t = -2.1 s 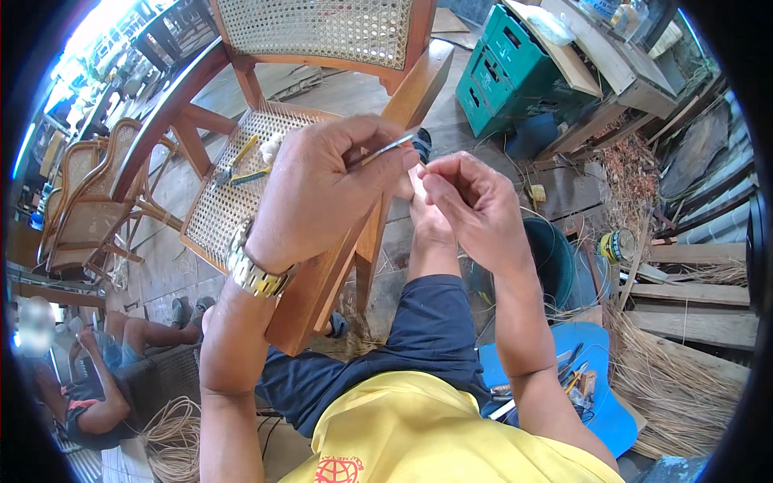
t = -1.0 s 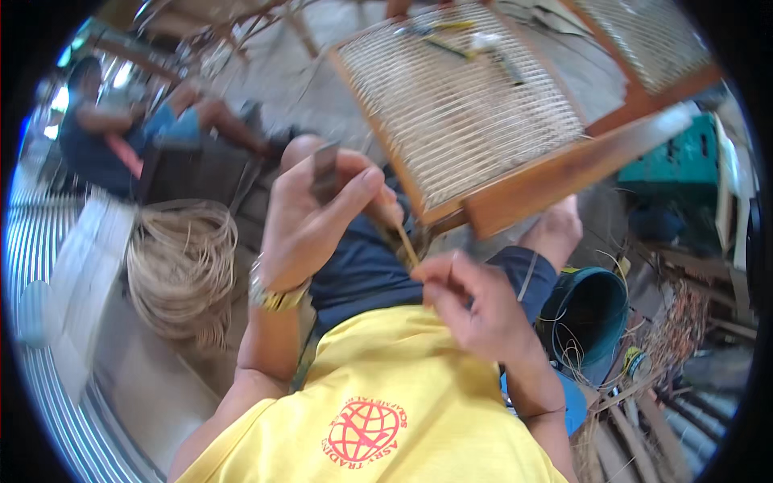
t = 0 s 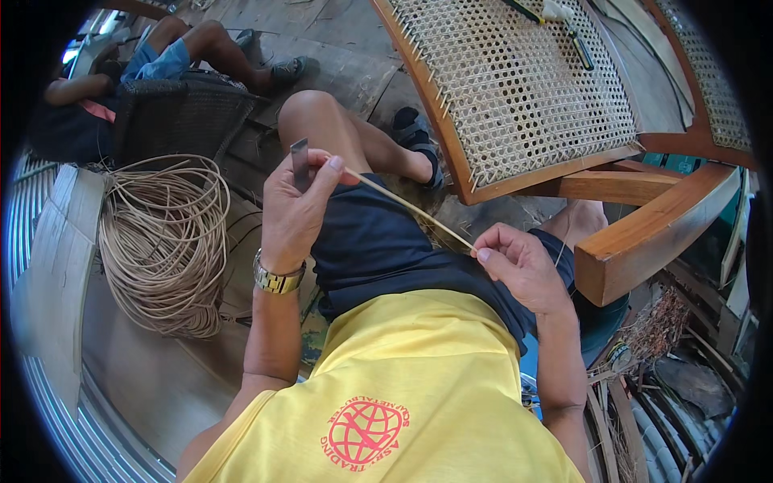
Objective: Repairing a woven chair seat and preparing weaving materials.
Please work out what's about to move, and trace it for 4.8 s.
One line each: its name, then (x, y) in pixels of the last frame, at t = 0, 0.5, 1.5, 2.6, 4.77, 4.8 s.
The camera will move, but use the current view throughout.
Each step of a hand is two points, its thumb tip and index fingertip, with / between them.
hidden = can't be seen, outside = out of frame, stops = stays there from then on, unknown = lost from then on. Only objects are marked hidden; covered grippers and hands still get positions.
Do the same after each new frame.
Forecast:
thin rattan strip: (411, 209) (456, 219) (559, 272) (599, 266) (479, 250) (483, 251)
small flat metal blade: (300, 163) (397, 182) hidden (402, 190) (459, 228) (459, 225)
left hand: (336, 161)/(339, 164) (417, 182)/(423, 187) (538, 261)/(535, 272) (421, 211)/(412, 216) (477, 249)/(468, 237) (478, 247)/(469, 235)
right hand: (476, 252)/(473, 252) (486, 247)/(483, 236) (592, 262)/(593, 261) (658, 286)/(661, 281) (475, 269)/(473, 253) (475, 267)/(472, 253)

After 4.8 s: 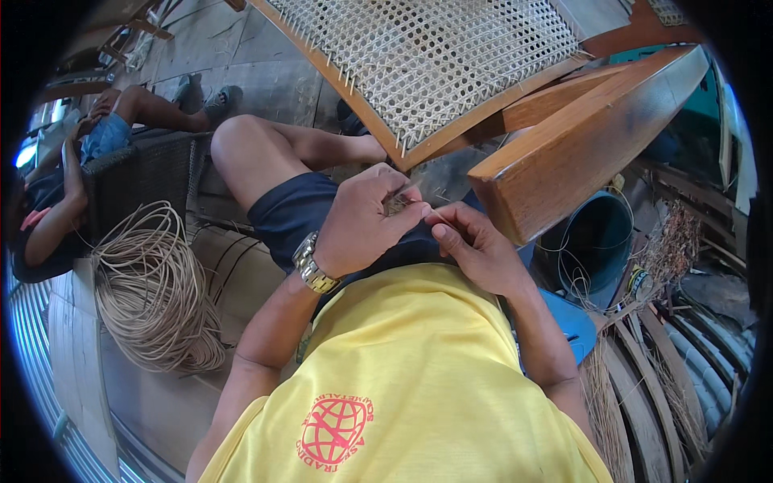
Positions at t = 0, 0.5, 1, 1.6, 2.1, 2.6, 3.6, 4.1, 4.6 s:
thin rattan strip: (435, 214) (436, 204) (440, 188) (477, 174) (499, 167) (484, 173) (474, 164) hidden hidden
small flat metal blade: (397, 194) (384, 180) (372, 168) (81, 155) hidden (350, 265) hidden hidden (373, 219)
left hand: (423, 211)/(412, 202) (423, 199)/(417, 191) (417, 184)/(414, 176) unknown
right hand: (433, 232)/(429, 219) (443, 215)/(437, 214) (459, 204)/(455, 200) (488, 194)/(487, 186) (503, 183)/(501, 180) (490, 190)/(488, 187) (482, 182)/(479, 180) (543, 213)/(539, 208) unknown

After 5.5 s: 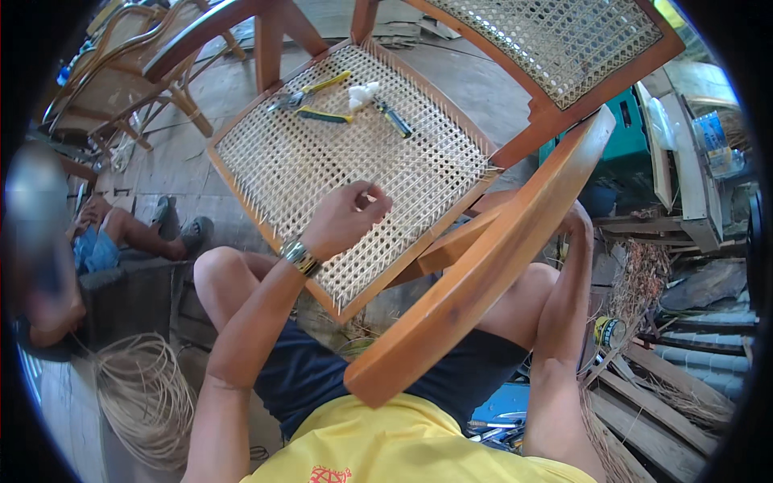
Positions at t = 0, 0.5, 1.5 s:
thin rattan strip: hidden (494, 179) (477, 185)
small flat metal blade: (364, 200) (442, 171) (410, 196)
left hand: (387, 202)/(377, 203) (451, 176)/(448, 184) (393, 208)/(396, 201)
right hand: (526, 203)/(525, 191) (500, 182)/(501, 181) (480, 181)/(483, 180)

